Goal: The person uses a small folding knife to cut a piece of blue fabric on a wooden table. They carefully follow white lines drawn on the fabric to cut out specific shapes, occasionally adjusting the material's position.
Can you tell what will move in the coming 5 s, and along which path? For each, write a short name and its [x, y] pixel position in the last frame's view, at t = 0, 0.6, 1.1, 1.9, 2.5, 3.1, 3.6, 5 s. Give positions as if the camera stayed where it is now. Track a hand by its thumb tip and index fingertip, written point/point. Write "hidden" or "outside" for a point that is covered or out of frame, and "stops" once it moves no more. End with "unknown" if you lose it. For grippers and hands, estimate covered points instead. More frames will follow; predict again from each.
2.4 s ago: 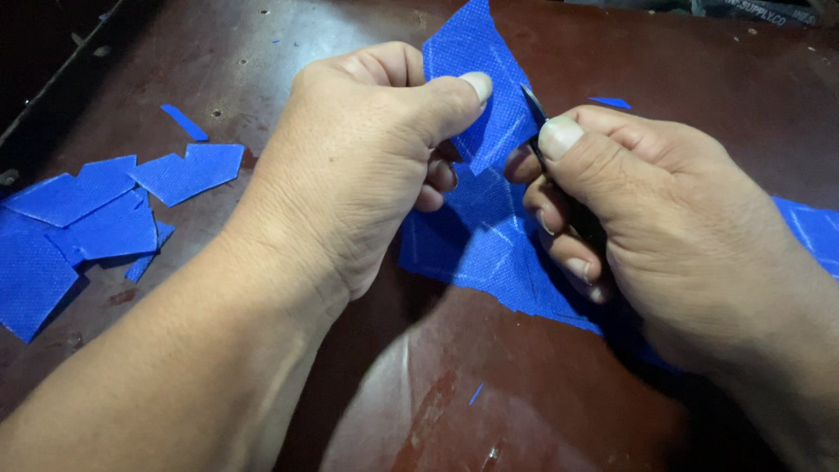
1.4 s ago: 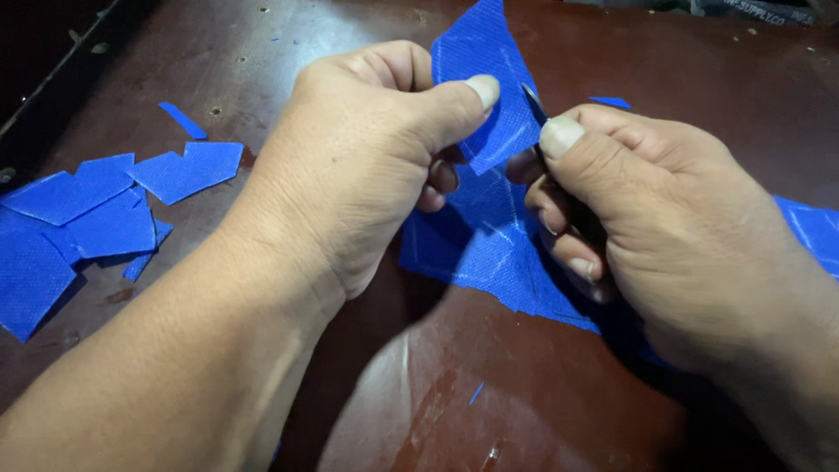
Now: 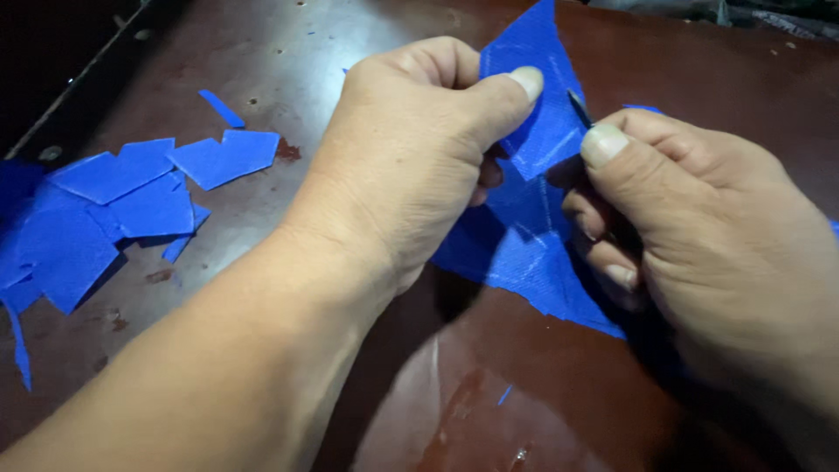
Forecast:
small blue fabric piece with white lines: [535, 89] [536, 93] [540, 93] [548, 101] [555, 110] [558, 117] [559, 124] [576, 151]
left hand: [534, 77]/[483, 119] [537, 80]/[483, 118] [536, 76]/[499, 113] [548, 83]/[505, 127] [556, 94]/[516, 136] [558, 100]/[515, 139] [558, 102]/[514, 140] [572, 125]/[525, 166]
right hand: [584, 128]/[593, 199] [582, 129]/[594, 200] [589, 124]/[593, 204] [592, 125]/[597, 199] [592, 123]/[603, 201] [592, 124]/[602, 189] [590, 121]/[599, 192] [600, 118]/[606, 196]

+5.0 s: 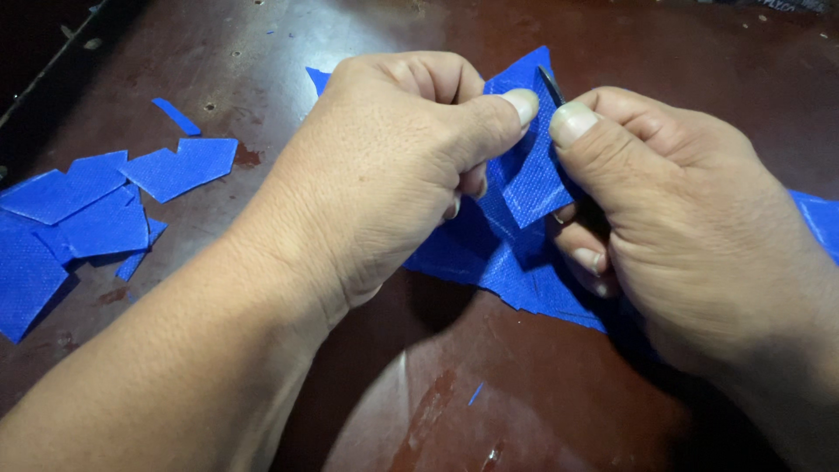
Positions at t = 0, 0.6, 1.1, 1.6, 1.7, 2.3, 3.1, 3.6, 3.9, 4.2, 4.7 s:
small blue fabric piece with white lines: [528, 138] [539, 146] [511, 125] [525, 137] [514, 118] [502, 114] [501, 117] [500, 116] [505, 121] [507, 121] [514, 131]
black thread snips: [582, 177] [590, 175] [622, 172] [623, 167] [613, 168] [575, 179] stops
left hand: [525, 111]/[476, 157] [535, 124]/[474, 163] [493, 137]/[492, 131] [509, 113]/[497, 127] [498, 92]/[485, 111] [484, 74]/[457, 109] [484, 89]/[458, 112] [484, 82]/[460, 109] [493, 86]/[463, 116] [500, 85]/[465, 121] [511, 92]/[476, 129]
right hand: [554, 102]/[565, 183] [558, 103]/[559, 175] [621, 63]/[548, 106] [618, 59]/[572, 138] [641, 63]/[564, 110] [551, 102]/[538, 171] [544, 112]/[541, 184] [542, 111]/[539, 182] [548, 110]/[545, 197] [547, 108]/[544, 181] [551, 106]/[553, 188]

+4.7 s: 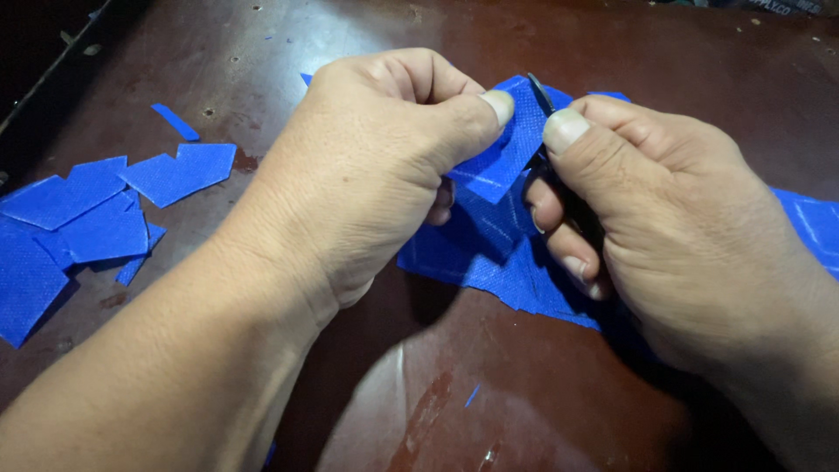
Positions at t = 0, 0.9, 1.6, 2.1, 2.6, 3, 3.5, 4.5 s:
small blue fabric piece with white lines: [510, 136] [499, 126] [508, 116] [450, 63] [454, 65] [466, 72] stops
black thread snips: [568, 184] [613, 173] [615, 156] [597, 177] [568, 187] [565, 185] stops
thin blue fabric strip: hidden [556, 103] [560, 105] [530, 170] [508, 160] stops
left hand: [506, 98]/[472, 135] [476, 153]/[517, 117] [512, 111]/[482, 97] [459, 86]/[447, 92] [470, 89]/[451, 93] [476, 97]/[459, 99] [480, 91]/[459, 109] [473, 79]/[462, 104]
right hand: [546, 111]/[549, 192] [572, 94]/[567, 127] [535, 164]/[572, 132] [593, 80]/[522, 118] [555, 106]/[514, 163] [548, 110]/[511, 167] [550, 106]/[518, 172] [545, 108]/[513, 174]

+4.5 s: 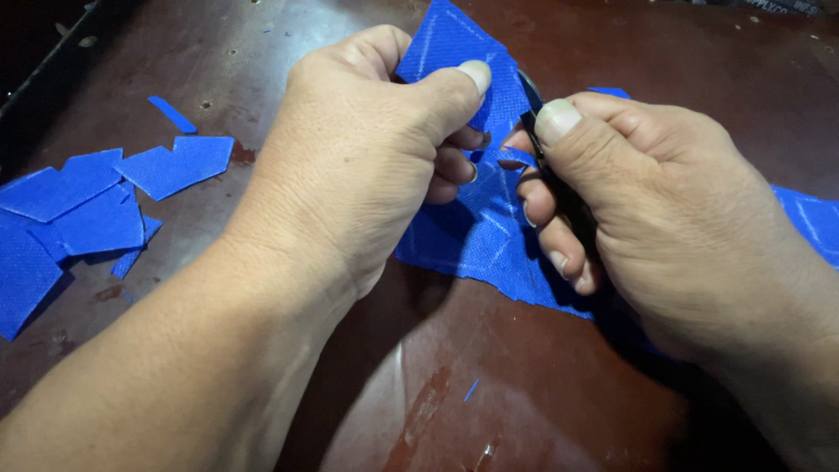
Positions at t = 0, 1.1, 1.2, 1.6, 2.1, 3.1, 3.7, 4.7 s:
small blue fabric piece with white lines: [465, 68] [469, 72] [472, 74] [473, 79] [473, 79] [485, 87] [467, 83] [482, 71]
thin blue fabric strip: [513, 156] [515, 157] [517, 156] [517, 159] [516, 160] [520, 162] [521, 140] [501, 157]
left hand: [473, 72]/[463, 96] [482, 75]/[474, 104] [484, 81]/[480, 109] [485, 83]/[482, 106] [483, 84]/[480, 106] [501, 97]/[484, 126] [480, 104]/[476, 109] [464, 53]/[453, 85]
right hand: [545, 101]/[513, 168] [544, 103]/[522, 171] [545, 99]/[537, 184] [544, 105]/[535, 185] [540, 106]/[535, 181] [545, 99]/[537, 174] [560, 94]/[539, 149] [540, 112]/[502, 169]

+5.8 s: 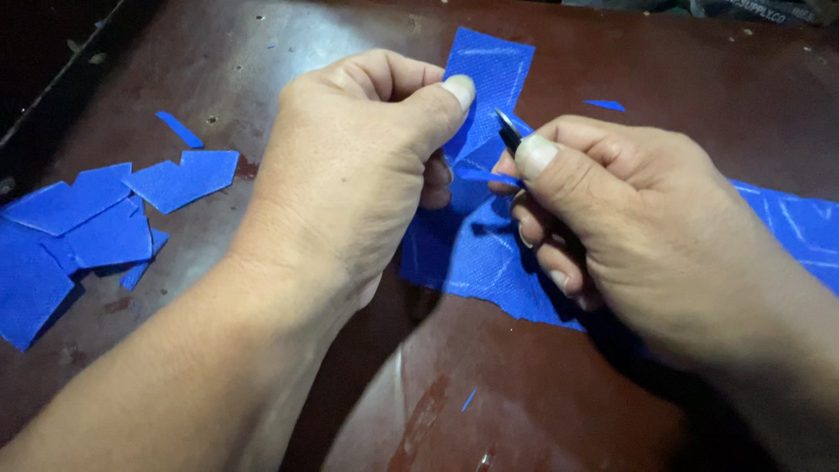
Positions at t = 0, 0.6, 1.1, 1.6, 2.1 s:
small blue fabric piece with white lines: [485, 94] [485, 105] [486, 105] [453, 82] [449, 82]
black thread snips: [551, 206] [548, 210] [548, 214] [561, 204] [568, 204]
left hand: [467, 84]/[455, 113] [470, 92]/[462, 116] [468, 88]/[457, 113] [436, 94]/[443, 85] [451, 107]/[447, 96]
right hand: [519, 140]/[498, 195] [521, 144]/[500, 201] [513, 148]/[507, 209] [541, 133]/[501, 187] [552, 131]/[502, 173]

